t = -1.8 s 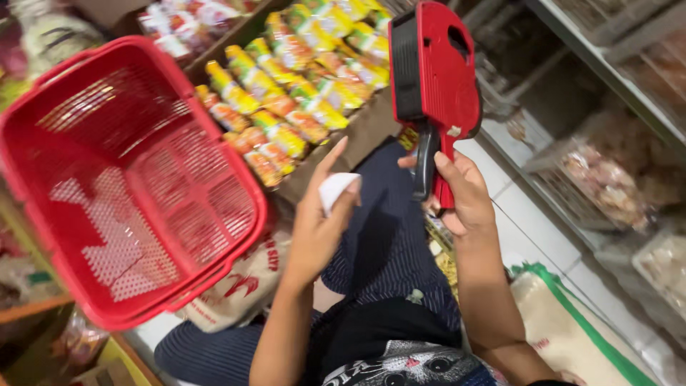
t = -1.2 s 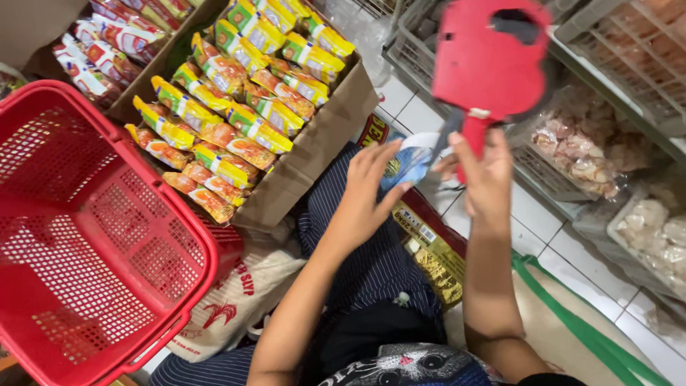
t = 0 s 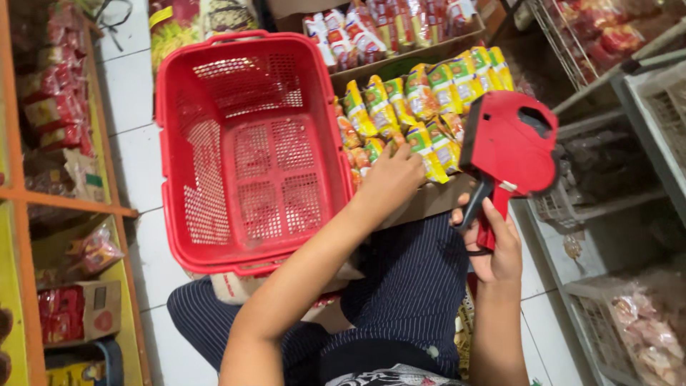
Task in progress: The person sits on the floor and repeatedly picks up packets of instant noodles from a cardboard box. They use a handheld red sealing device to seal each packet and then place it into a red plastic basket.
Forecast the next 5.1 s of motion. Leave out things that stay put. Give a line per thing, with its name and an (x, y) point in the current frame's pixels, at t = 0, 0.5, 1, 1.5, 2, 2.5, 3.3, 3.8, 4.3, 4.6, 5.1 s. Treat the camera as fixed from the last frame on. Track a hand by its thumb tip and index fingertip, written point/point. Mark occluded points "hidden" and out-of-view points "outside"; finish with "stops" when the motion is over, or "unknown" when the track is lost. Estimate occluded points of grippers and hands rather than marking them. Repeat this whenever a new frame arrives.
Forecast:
red handheld price label gun: (508, 148) (457, 158) (378, 154) (344, 174) (360, 130) (365, 116) (390, 207) (339, 228) (441, 163) (531, 148) (529, 160)
yellow Sedaap noodle packet: (401, 150) (354, 229) (286, 255) (306, 243) (323, 222) (313, 206) (285, 179) (250, 173) (305, 220) (277, 193) (277, 193)
yellow Sedaap noodle packet: hidden hidden hidden hidden hidden hidden hidden hidden hidden (361, 174) (391, 149)
left hand: (414, 176)/(412, 168) (287, 218)/(294, 197) (213, 244)/(221, 233) (247, 254)/(233, 245) (232, 249)/(240, 212) (270, 237)/(269, 208) (254, 215)/(246, 195) (223, 211)/(214, 191) (295, 236)/(290, 216) (359, 201)/(357, 181) (402, 169)/(391, 140)
right hand: (490, 204)/(475, 192) (442, 235)/(426, 209) (365, 231)/(354, 224) (348, 258)/(340, 226) (354, 219)/(354, 187) (341, 215)/(352, 172) (359, 263)/(357, 241) (347, 282)/(342, 265) (415, 228)/(418, 207) (477, 210)/(480, 194) (491, 212)/(484, 211)

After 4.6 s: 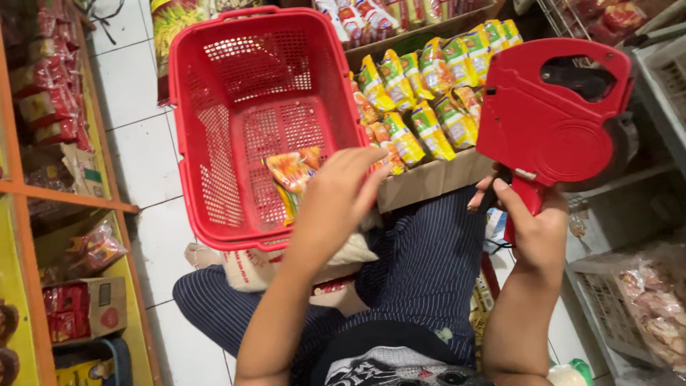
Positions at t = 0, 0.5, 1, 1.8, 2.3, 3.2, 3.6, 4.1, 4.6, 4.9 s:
red handheld price label gun: (555, 118) (548, 133) (520, 129) (513, 137) (476, 160) (364, 220) (421, 179) (479, 160) (570, 135) (549, 153)
yellow Sedaap noodle packet: (384, 148) (404, 129) (410, 163) (404, 196) (323, 160) (298, 147) (278, 162) (306, 190) stops
yellow Sedaap noodle packet: (405, 139) (405, 139) (405, 139) (405, 139) (405, 139) (405, 139) (405, 139) (405, 139) (405, 139) (419, 123)
left hand: (383, 175)/(379, 156) (415, 149)/(404, 119) (371, 181)/(356, 144) (359, 207)/(370, 194) (288, 191)/(281, 173) (270, 190)/(250, 168) (258, 192)/(229, 163) (284, 194)/(272, 175) (446, 164)/(436, 125) (433, 140)/(419, 121)
right hand: (499, 183)/(501, 168) (509, 188)/(501, 187) (490, 191)/(474, 183) (441, 204)/(450, 176) (430, 213)/(434, 200) (366, 265)/(370, 243) (400, 232)/(403, 217) (446, 213)/(453, 196) (521, 183)/(513, 181) (515, 196)/(505, 195)

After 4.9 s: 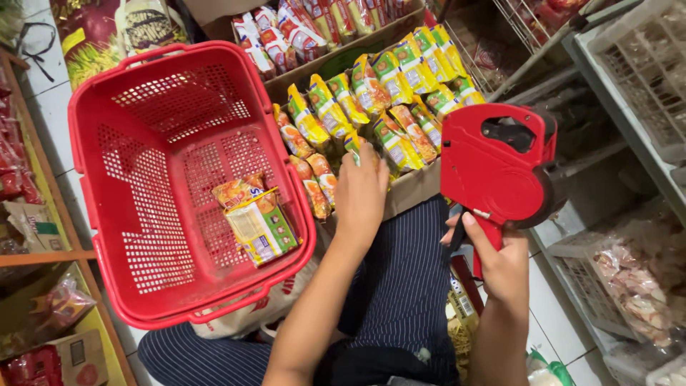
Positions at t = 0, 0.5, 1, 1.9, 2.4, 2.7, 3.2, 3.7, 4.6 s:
red handheld price label gun: (497, 166) (497, 158) (505, 165) (451, 175) (361, 238) (321, 248) (382, 205) (483, 174) (512, 173)
yellow Sedaap noodle packet: (360, 150) (391, 181) (390, 223) (300, 211) (252, 203) (233, 195) (215, 211) (254, 225) (254, 225)
yellow Sedaap noodle packet: (396, 145) (396, 145) (396, 145) (396, 145) (396, 145) (396, 145) (396, 145) (396, 145) (378, 151)
left hand: (382, 160)/(366, 142) (357, 205)/(352, 178) (322, 218)/(316, 186) (266, 259)/(259, 232) (234, 247)/(218, 236) (214, 251)/(203, 239) (196, 252)/(169, 232) (278, 243)/(269, 221) (401, 159)/(381, 124)
right hand: (468, 216)/(460, 213) (461, 214)/(449, 214) (440, 243)/(443, 220) (401, 238)/(400, 220) (341, 299)/(338, 276) (321, 305)/(317, 285) (361, 267)/(360, 249) (441, 229)/(438, 221) (475, 221)/(472, 211)

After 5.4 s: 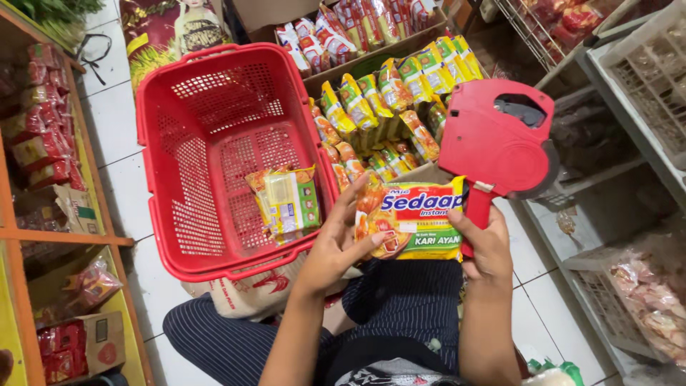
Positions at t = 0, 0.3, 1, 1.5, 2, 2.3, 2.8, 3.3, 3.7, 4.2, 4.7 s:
red handheld price label gun: (497, 142) (472, 148) (428, 148) (446, 143) (448, 146) (383, 202) (339, 231) (403, 183) (497, 149) (546, 140) (546, 153)
yellow Sedaap noodle packet: (411, 220) (389, 225) (355, 245) (366, 235) (292, 201) (276, 182) (244, 194) (282, 195) (286, 208) stops
yellow Sedaap noodle packet: (420, 135) (420, 135) (420, 135) (420, 135) (420, 135) (420, 135) (420, 135) (423, 135) (425, 136) (427, 136) (444, 182)
left hand: (381, 236)/(365, 178) (342, 210)/(349, 193) (280, 219)/(298, 201) (304, 238)/(307, 213) (262, 236)/(254, 214) (252, 213)/(242, 202) (225, 225)/(216, 219) (277, 234)/(256, 203) (346, 217)/(334, 191) (440, 140)/(426, 124) (412, 198)/(405, 182)
right hand: (457, 214)/(458, 198) (424, 216)/(426, 199) (393, 222)/(398, 196) (407, 210)/(408, 192) (407, 207)/(410, 195) (370, 257)/(371, 238) (347, 278)/(344, 253) (388, 238)/(386, 223) (459, 204)/(460, 190) (511, 187)/(503, 182) (515, 201)/(504, 201)

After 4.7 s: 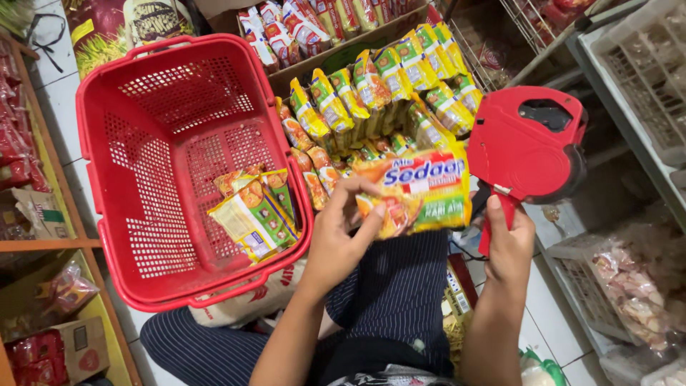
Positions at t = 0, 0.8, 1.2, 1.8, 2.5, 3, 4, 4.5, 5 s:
red handheld price label gun: (525, 147) (465, 151) (459, 151) (405, 204) (323, 246) (410, 188) (551, 121) (537, 139) (497, 158)
yellow Sedaap noodle packet: (414, 193) (374, 238) (365, 240) (283, 204) (204, 202) (251, 181) stops
yellow Sedaap noodle packet: (431, 127) (431, 127) (431, 127) (431, 127) (431, 127) (428, 133) (424, 144) (390, 184) (382, 225)
left hand: (381, 211)/(372, 194) (321, 247)/(309, 204) (311, 249)/(307, 223) (251, 233)/(227, 221) (176, 246)/(149, 245) (252, 242)/(237, 223) (447, 150)/(425, 127) (375, 207)/(359, 185) (356, 247)/(325, 199)
right hand: (494, 199)/(484, 199) (416, 222)/(428, 194) (409, 224)/(421, 195) (381, 261)/(382, 244) (334, 295)/(333, 277) (392, 245)/(391, 227) (513, 171)/(496, 170) (488, 196)/(481, 186) (439, 240)/(450, 234)

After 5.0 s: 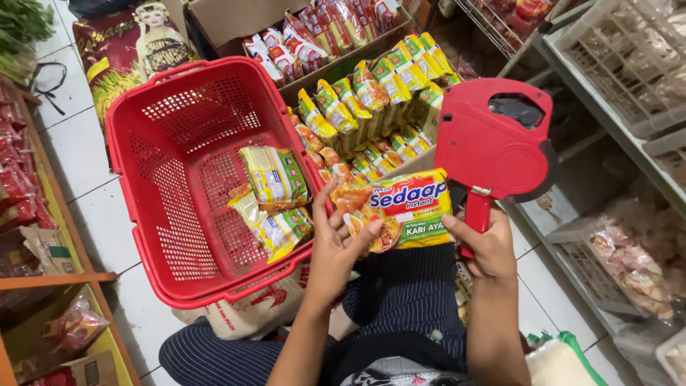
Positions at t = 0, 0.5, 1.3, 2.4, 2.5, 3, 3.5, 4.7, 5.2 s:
red handheld price label gun: (495, 142) (445, 168) (377, 208) (512, 133) (527, 121) (556, 87) (539, 113) (492, 141) (487, 105)
yellow Sedaap noodle packet: (394, 212) (313, 201) (210, 194) (255, 129) stops
yellow Sedaap noodle packet: (447, 105) (447, 105) (447, 105) (447, 105) (447, 105) (441, 105) (421, 124) (398, 203) (395, 175)
cardboard box of yellow noodle packets: (375, 123) (375, 123) (375, 123) (375, 123) (375, 123) (375, 123) (375, 123) (383, 136) (379, 121)
left hand: (375, 226)/(343, 187) (302, 224)/(282, 201) (206, 226)/(176, 219) (388, 211)/(381, 186) (405, 192)/(397, 165) (455, 118)/(439, 102) (405, 141)/(394, 133) (386, 215)/(378, 205) (381, 187)/(374, 180)
right hand: (449, 222)/(459, 216) (422, 222)/(420, 209) (377, 259)/(372, 245) (480, 185)/(475, 177) (494, 174)/(489, 167) (517, 129)/(504, 128) (495, 154)/(491, 150) (456, 185)/(458, 180) (451, 154)/(458, 145)

